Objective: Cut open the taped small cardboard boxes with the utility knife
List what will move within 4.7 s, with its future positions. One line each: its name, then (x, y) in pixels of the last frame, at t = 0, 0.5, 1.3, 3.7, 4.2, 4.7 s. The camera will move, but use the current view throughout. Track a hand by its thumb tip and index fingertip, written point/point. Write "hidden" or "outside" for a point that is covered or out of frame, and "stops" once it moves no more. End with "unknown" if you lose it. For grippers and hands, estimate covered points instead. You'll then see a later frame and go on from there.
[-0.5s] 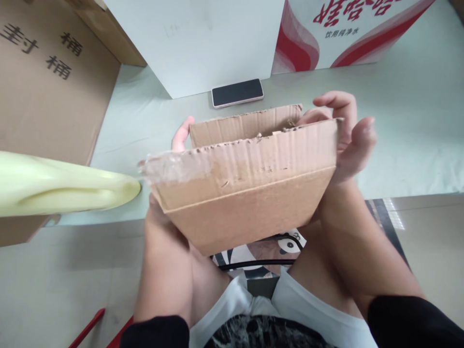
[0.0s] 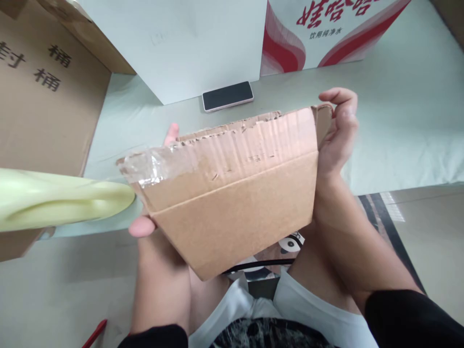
small cardboard box with torn flap: (232, 189) (199, 161) (197, 146) (212, 187) (437, 98) outside
left hand: (134, 247)/(184, 131) (134, 159)/(150, 143) (110, 155)/(137, 162) unknown
right hand: (336, 105)/(326, 101) (297, 122)/(294, 114) (284, 126)/(285, 114) (286, 168)/(275, 159) outside/(451, 168) outside

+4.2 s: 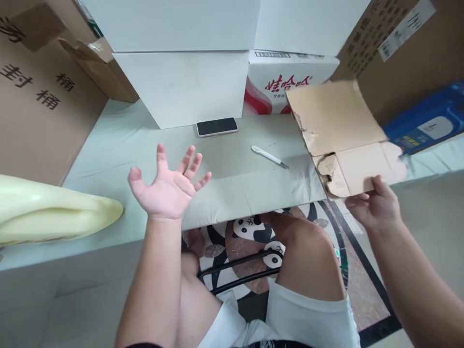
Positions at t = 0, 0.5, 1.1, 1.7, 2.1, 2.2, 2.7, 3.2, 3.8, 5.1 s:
small cardboard box with torn flap: (342, 137) (378, 89) (327, 92) stops
small taped cardboard box: (105, 70) (105, 70) (105, 70) (105, 70) (97, 72) (99, 74) (108, 83) (131, 137) (202, 177) (193, 177)
left hand: (130, 161)/(165, 146) (157, 153)/(179, 142) (140, 155)/(164, 143) (181, 188)/(177, 187) (185, 193)/(182, 192) (187, 193)/(182, 193) (174, 188)/(169, 188) (94, 205)/(87, 209) (186, 162)/(187, 145) (155, 184)/(149, 168)
right hand: (368, 169)/(359, 175) (363, 109)/(365, 110) (339, 113)/(342, 110) (145, 135)/(135, 133) (91, 90)/(88, 83) unknown

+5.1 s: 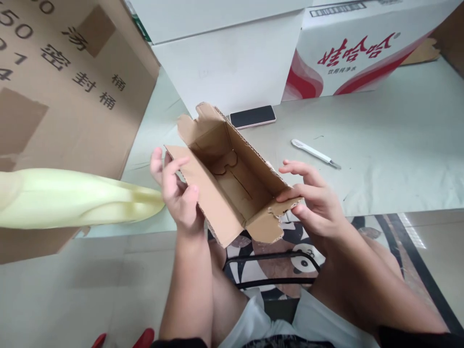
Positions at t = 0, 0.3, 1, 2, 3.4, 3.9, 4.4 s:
small taped cardboard box: (232, 179) (241, 202) (256, 174) (263, 177) (264, 179) (240, 185) (247, 181)
left hand: (195, 186)/(189, 168) (174, 172)/(159, 150) (198, 169)/(197, 156) (234, 162)/(217, 141) (237, 168)/(242, 160) (212, 168)/(216, 160) (225, 168)/(214, 150)
right hand: (288, 213)/(277, 206) (300, 246)/(287, 234) unknown

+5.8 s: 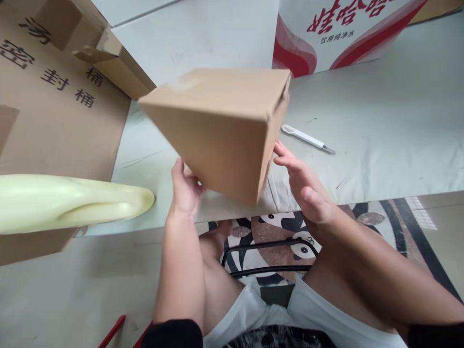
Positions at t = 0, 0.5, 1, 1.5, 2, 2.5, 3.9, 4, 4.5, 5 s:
small taped cardboard box: (221, 130) (259, 151) (250, 149) (249, 150) (251, 150) (249, 150) (256, 152) (258, 156) (257, 151) (257, 151)
left hand: (178, 155)/(209, 163) (243, 171)/(240, 168) (254, 196)/(264, 177) (248, 192)/(260, 176) (248, 175)/(263, 172) outside (266, 197)/(266, 178) (267, 198)/(266, 179) (236, 239)/(229, 200) (212, 283)/(213, 293)
right hand: (304, 191)/(267, 160) (324, 186)/(282, 169) (287, 187)/(269, 176) (289, 184)/(270, 175) (288, 174)/(276, 170) (286, 177)/(277, 169) (299, 200)/(289, 177) (290, 255)/(273, 239) outside outside/(258, 340)

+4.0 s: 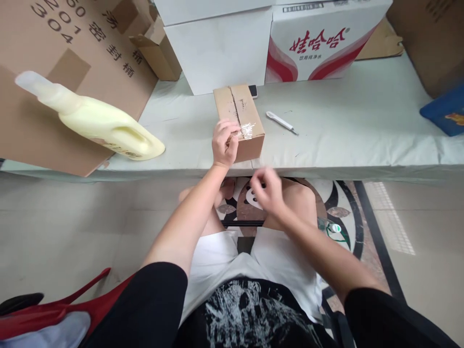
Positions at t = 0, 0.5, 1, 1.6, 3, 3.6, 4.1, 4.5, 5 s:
white utility knife: (281, 122) (281, 122) (281, 122) (281, 122) (280, 119) (275, 123) (329, 116) (318, 125) (284, 139)
left hand: (235, 133)/(240, 132) (213, 153)/(213, 135) (194, 206)/(193, 214) (186, 202)/(184, 209) (224, 111)/(231, 108) (221, 123)/(231, 114) (221, 124)/(232, 115) (224, 128)/(232, 119) (231, 147)/(239, 124)
right hand: (248, 182)/(241, 176) (227, 274)/(226, 273) (226, 273)/(221, 262) (218, 260)/(222, 255) (281, 118)/(280, 114) (274, 124)/(271, 116) (313, 111)/(327, 90) (325, 100)/(288, 110) (250, 120)/(254, 122)

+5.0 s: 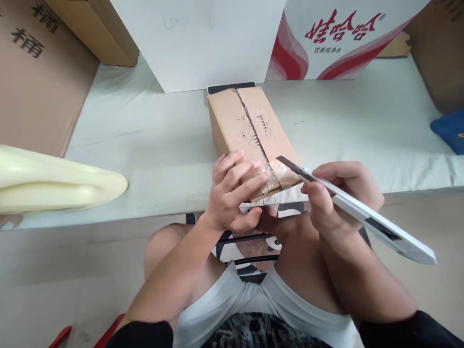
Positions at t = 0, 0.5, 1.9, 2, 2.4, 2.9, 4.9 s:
white utility knife: (359, 211) (345, 212) (342, 233) (346, 235) (350, 235) (346, 231) (404, 217)
small taped cardboard box: (252, 142) (251, 143) (261, 145) (263, 145) (266, 146) stops
left hand: (260, 212)/(273, 175) (264, 204)/(273, 178) (268, 205)/(275, 185) (268, 206)/(275, 185) (267, 206)/(276, 185) (269, 206)/(277, 185) (268, 206)/(271, 186)
right hand: (305, 182)/(307, 179) (297, 184)/(291, 184) (299, 190)/(293, 196) (298, 191)/(293, 198) (300, 192)/(296, 200) (297, 191)/(293, 201) (383, 189)/(366, 191)

